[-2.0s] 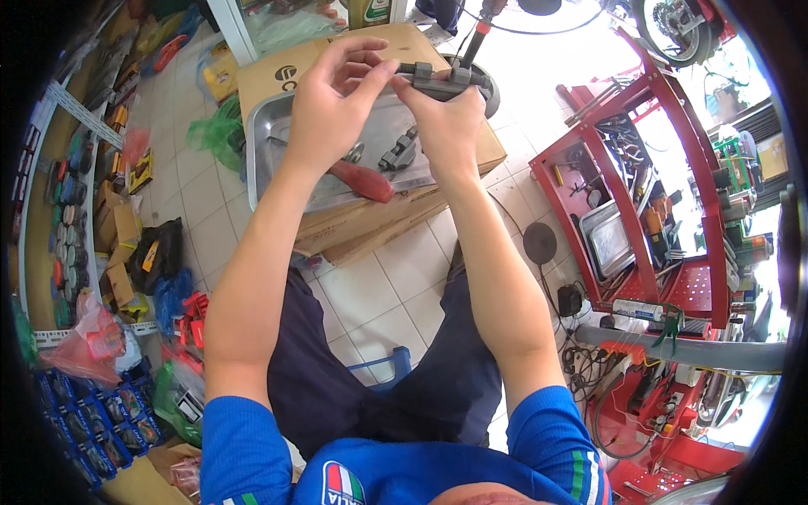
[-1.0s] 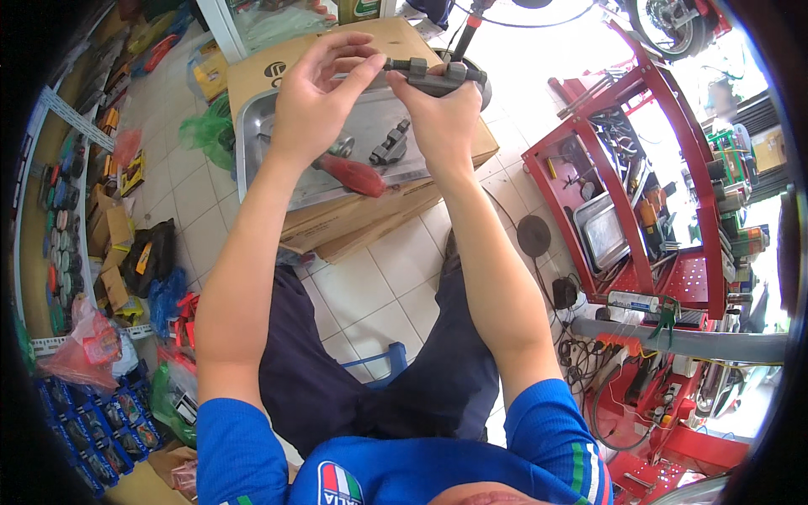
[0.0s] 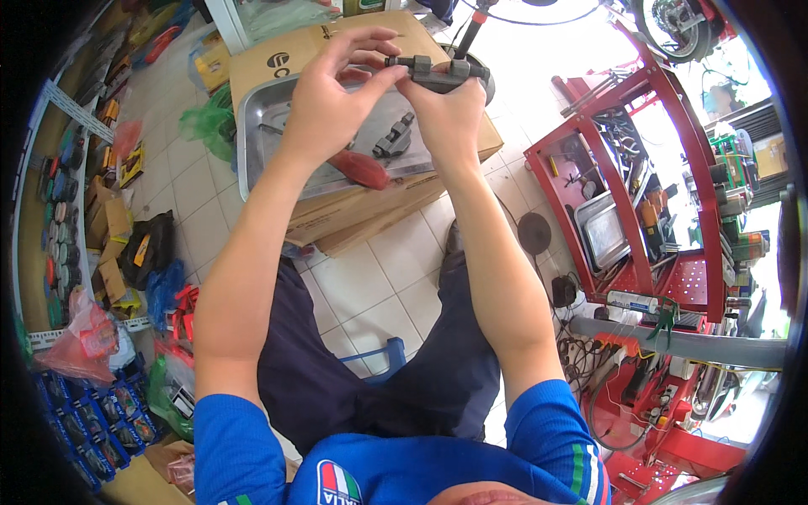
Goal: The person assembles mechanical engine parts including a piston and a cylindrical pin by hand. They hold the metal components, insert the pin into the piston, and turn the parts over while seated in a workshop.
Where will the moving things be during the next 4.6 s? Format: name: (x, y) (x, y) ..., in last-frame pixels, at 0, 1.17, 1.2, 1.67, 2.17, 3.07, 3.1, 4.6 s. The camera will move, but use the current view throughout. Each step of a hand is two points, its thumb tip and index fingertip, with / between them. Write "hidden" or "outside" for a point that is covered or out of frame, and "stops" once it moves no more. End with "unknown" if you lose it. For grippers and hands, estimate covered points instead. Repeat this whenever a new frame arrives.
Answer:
left hand: (400, 61)/(391, 39) (397, 59)/(396, 38) (397, 59)/(395, 37) (397, 57)/(389, 40) (394, 58)/(383, 40) (392, 60)/(380, 29) (390, 60)/(379, 29) (432, 77)/(409, 34)

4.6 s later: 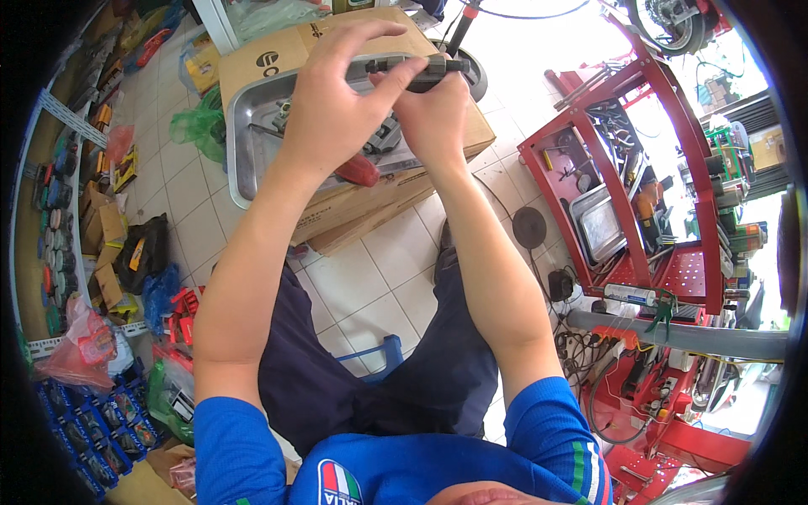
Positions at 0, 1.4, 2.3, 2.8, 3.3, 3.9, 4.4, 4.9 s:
dark metal chain-breaker-like tool with threaded pin and rod handle: (422, 72) (400, 62) (388, 58) (383, 60) (388, 60) (389, 60) (400, 65) (408, 65)
left hand: (419, 71)/(395, 28) (392, 61)/(391, 47) (368, 43)/(373, 38) (370, 51)/(370, 42) (378, 55)/(370, 41) (378, 58)/(370, 40) (388, 79)/(382, 46) (387, 73)/(379, 35)
right hand: (378, 77)/(403, 79) (459, 44)/(436, 70) (447, 42)/(431, 56) (430, 53)/(427, 48) (438, 52)/(428, 57) (437, 49)/(424, 59) (459, 41)/(427, 59) (444, 45)/(414, 60)

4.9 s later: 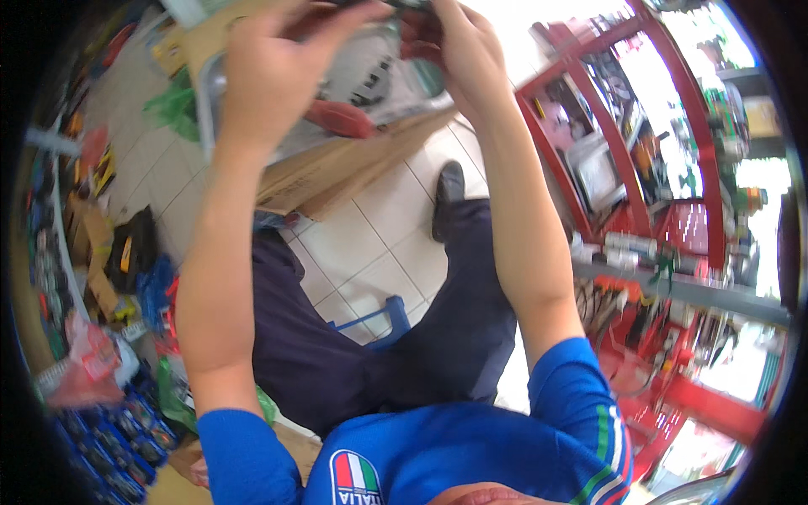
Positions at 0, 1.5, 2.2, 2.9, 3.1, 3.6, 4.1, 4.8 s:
dark metal chain-breaker-like tool with threaded pin and rod handle: (398, 6) (349, 15) (341, 17) (343, 12) (340, 7) (332, 11) (354, 10) (356, 10)
left hand: (377, 13)/outside (329, 12)/outside (325, 13)/outside (314, 7)/outside (306, 3)/outside (316, 4)/outside (337, 6)/outside (348, 0)/outside
right hand: outside/(402, 4) (411, 3)/(394, 9) (397, 7)/(386, 10) (389, 1)/(382, 8) outside/(385, 0) outside/(384, 1) outside/(396, 0) outside/(394, 3)

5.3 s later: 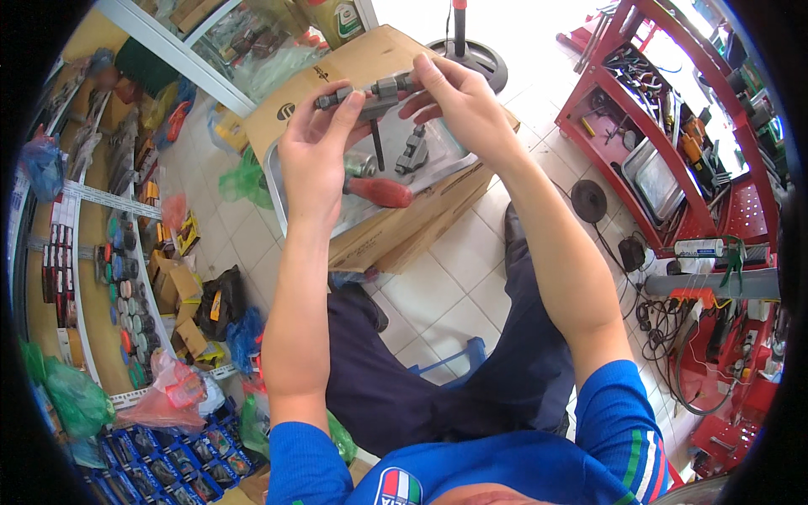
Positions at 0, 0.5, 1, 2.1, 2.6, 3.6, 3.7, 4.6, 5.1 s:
left hand: (352, 96)/(348, 83) (352, 97)/(349, 85) (347, 98)/(343, 86) (331, 105)/(338, 102) (329, 99)/(334, 93) (339, 104)/(340, 98) (339, 106)/(337, 95) (328, 98)/(332, 93) (327, 145)/(323, 126)
right hand: (414, 67)/(403, 75) (408, 72)/(399, 81) (403, 78)/(395, 79) (393, 91)/(389, 77) (398, 90)/(393, 76) (398, 92)/(391, 77) (396, 93)/(389, 77) (395, 96)/(387, 80) (401, 87)/(394, 75)

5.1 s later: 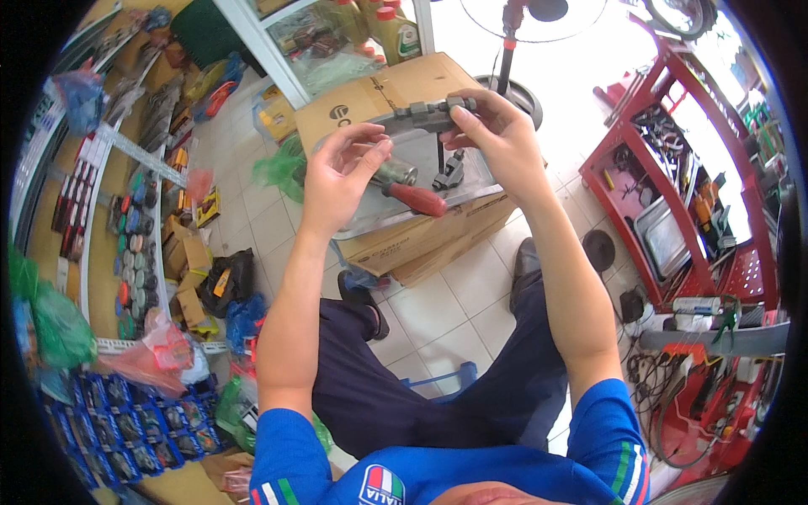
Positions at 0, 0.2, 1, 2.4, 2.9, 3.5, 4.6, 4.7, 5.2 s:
dark metal chain-breaker-like tool with threaded pin and rod handle: (431, 117) (425, 132) (436, 316) (441, 325) (439, 329) (435, 334) (422, 349) (419, 354) (407, 391)
left hand: (383, 146)/(382, 130) (353, 153)/(356, 139) (398, 300)/(435, 300) (431, 318)/(437, 324) (432, 327)/(437, 318) (433, 336)/(433, 326) (418, 345)/(408, 353) (411, 349)/(405, 363) (403, 396)/(399, 390)
right hand: (457, 111)/(451, 100) (453, 126)/(444, 113) (454, 306)/(447, 298) (447, 313)/(449, 319) (448, 320)/(446, 321) (441, 324)/(445, 331) (429, 341)/(431, 344) (423, 353)/(430, 353) (405, 411)/(419, 390)

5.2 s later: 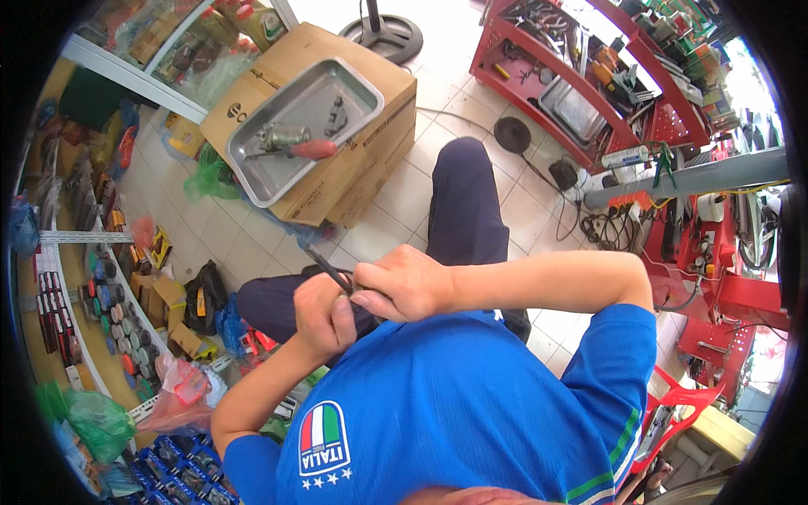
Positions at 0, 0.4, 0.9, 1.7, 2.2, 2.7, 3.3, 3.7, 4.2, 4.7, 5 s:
dark metal chain-breaker-like tool with threaded pin and rod handle: (352, 289) (355, 319) (366, 314) (373, 290) (402, 251) (403, 275) (338, 165) (304, 153) (291, 135) stops
left hand: (350, 293)/(349, 293) (353, 324)/(349, 317) (367, 321)/(348, 327) (361, 304)/(346, 312) (392, 266)/(385, 278) (398, 283)/(397, 292) (326, 177)/(324, 190) (289, 155)/(297, 166) (272, 147)/(276, 157) (280, 142)/(289, 155) (276, 143)/(279, 147)
right hand: (355, 304)/(361, 285) (359, 338)/(365, 312) (361, 334)/(368, 311) (374, 291)/(371, 287) (402, 251)/(414, 257) (406, 274)/(416, 282) (340, 164)/(346, 174) (301, 148)/(310, 153) (292, 115)/(308, 131) (296, 111)/(314, 130) (299, 109)/(312, 130)

